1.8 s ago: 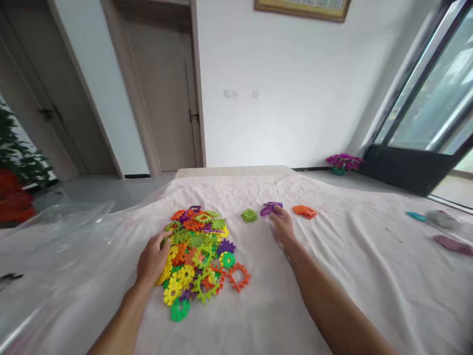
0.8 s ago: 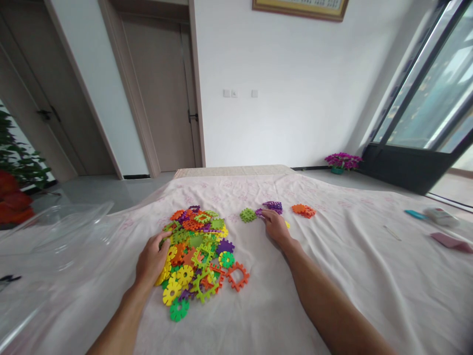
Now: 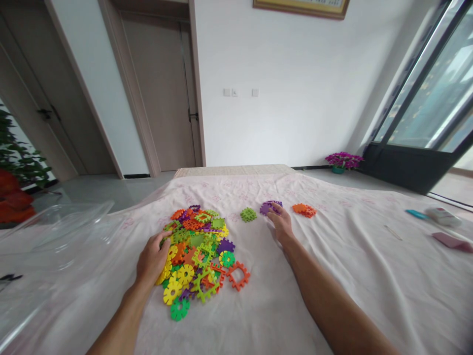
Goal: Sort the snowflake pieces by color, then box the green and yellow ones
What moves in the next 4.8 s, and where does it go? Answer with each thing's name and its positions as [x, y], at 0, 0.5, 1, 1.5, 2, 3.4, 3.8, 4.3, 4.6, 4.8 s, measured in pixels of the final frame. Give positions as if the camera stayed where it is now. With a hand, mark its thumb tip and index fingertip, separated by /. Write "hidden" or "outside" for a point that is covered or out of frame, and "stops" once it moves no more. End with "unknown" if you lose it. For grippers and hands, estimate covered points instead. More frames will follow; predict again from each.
dark purple gear piece: [225, 247] [225, 247] [232, 232] [260, 210] [265, 211] stops
green snowflake disc: [227, 259] [227, 259] [227, 259] [227, 259] [227, 259] [246, 231] [260, 234] stops
yellow snowflake disc: hidden hidden hidden hidden hidden [226, 251] [226, 251] [226, 251] [227, 251] [234, 236]
right hand: [269, 213]/[271, 203] [237, 240]/[235, 241] [238, 231]/[238, 229] [268, 209]/[266, 208] [274, 217]/[269, 211] [246, 229]/[248, 230] [262, 233]/[260, 231] [232, 248]/[232, 239] [230, 252]/[230, 246] [239, 234]/[239, 235]

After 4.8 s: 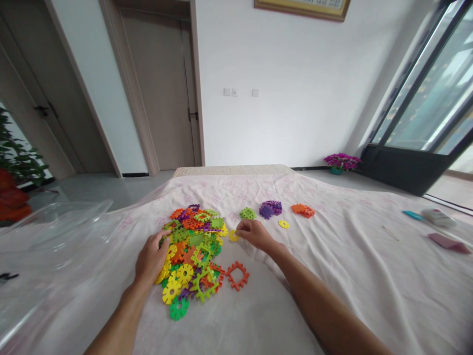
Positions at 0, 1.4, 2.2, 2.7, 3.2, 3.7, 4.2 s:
yellow snowflake disc: [234, 236] [277, 227] stops
orange toothed square frame: [237, 275] [237, 275] [240, 267] [297, 210] [301, 209] stops
left hand: [167, 238]/[170, 232] [167, 239]/[170, 232] [167, 239]/[170, 232] [167, 238]/[170, 232] [167, 239]/[170, 233] [227, 283]/[228, 256] [222, 248]/[224, 234]
right hand: [238, 234]/[238, 234] [271, 222]/[270, 222] [243, 263]/[240, 258] [296, 210]/[299, 211] [284, 211]/[284, 206] [235, 239]/[230, 223] [231, 230]/[229, 217]

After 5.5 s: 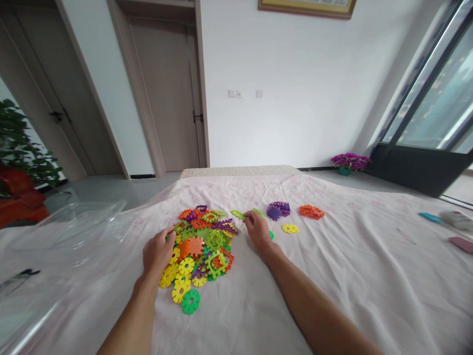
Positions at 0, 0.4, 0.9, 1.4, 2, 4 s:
lime green gear piece: [238, 214] [255, 209] [252, 211] stops
purple toothed frame: [225, 227] [225, 227] [225, 227] [225, 225] [275, 208] [276, 209]
yellow snowflake disc: hidden hidden hidden [230, 232] [230, 232] [289, 226]
right hand: [247, 220]/[244, 218] [257, 213]/[260, 214] [248, 217]/[246, 214] [237, 228]/[234, 228] [277, 213]/[279, 209] [292, 225]/[290, 221]

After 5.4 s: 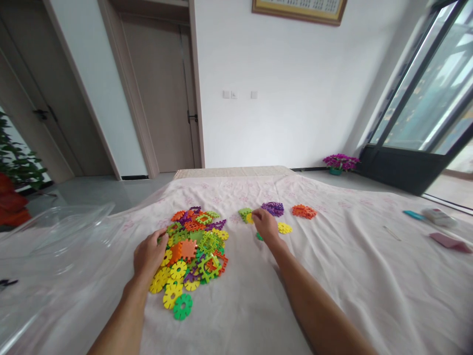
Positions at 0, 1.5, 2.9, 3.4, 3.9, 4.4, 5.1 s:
yellow snowflake disc: [222, 235] [223, 236] [279, 225] [281, 226] [281, 226] hidden hidden
lime green toothed piece: hidden [211, 241] [211, 241] [211, 241] [211, 239] [231, 217] [245, 216]
right hand: [253, 218]/[249, 217] [225, 241]/[223, 232] [284, 220]/[280, 216] [235, 230]/[231, 229] [224, 240]/[224, 240] [240, 221]/[239, 221] [249, 221]/[244, 216]

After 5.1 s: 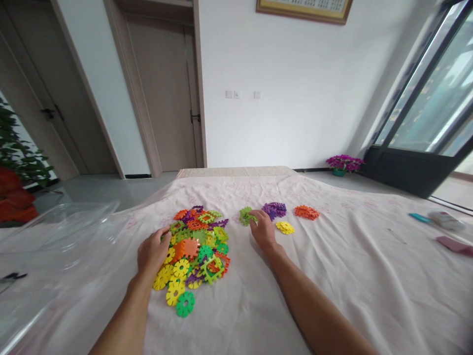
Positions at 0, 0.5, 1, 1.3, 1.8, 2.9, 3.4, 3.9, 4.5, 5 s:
lime green toothed ring: [220, 234] [221, 232] [242, 216] [241, 215] [241, 215] [241, 215] [241, 215] [241, 215] hidden hidden
lime green square frame: [212, 268] [212, 268] [212, 268] [212, 268] [229, 258] [229, 257] [229, 257] [232, 257] [243, 214] [245, 214]
orange toothed ring: [222, 262] [222, 262] [222, 262] [222, 262] [219, 255] [304, 211] [303, 212] [303, 212] hidden hidden
right hand: [251, 221]/[246, 216] [227, 235]/[225, 236] [246, 221]/[244, 214] [227, 238]/[225, 238] [224, 252]/[224, 247] [298, 220]/[297, 209] [270, 215]/[268, 212] [236, 257]/[233, 249] [250, 220]/[247, 214] [239, 229]/[235, 229]

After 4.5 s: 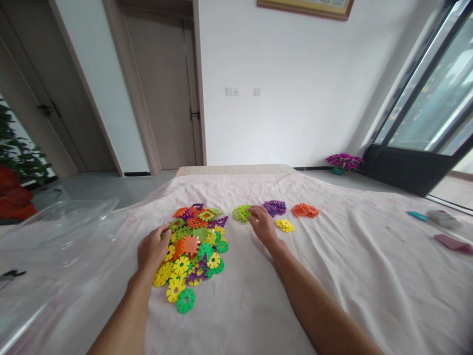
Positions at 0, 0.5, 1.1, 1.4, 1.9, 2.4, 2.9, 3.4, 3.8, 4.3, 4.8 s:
yellow snowflake disc: hidden [219, 233] [219, 238] [221, 239] [252, 217] [283, 223] [284, 224] [284, 224] [284, 224] hidden hidden
yellow snowflake disc: hidden hidden hidden hidden [218, 231] [218, 231] [218, 231] [218, 231] [224, 238] [259, 220] [281, 222]
right hand: [250, 218]/[247, 212] [239, 227]/[235, 227] [224, 246]/[223, 240] [227, 242]/[226, 237] [256, 218]/[255, 217] [286, 219]/[286, 219] [236, 232]/[228, 228] [225, 241]/[220, 235] [225, 244]/[224, 235] [261, 216]/[258, 215] [289, 222]/[286, 220]

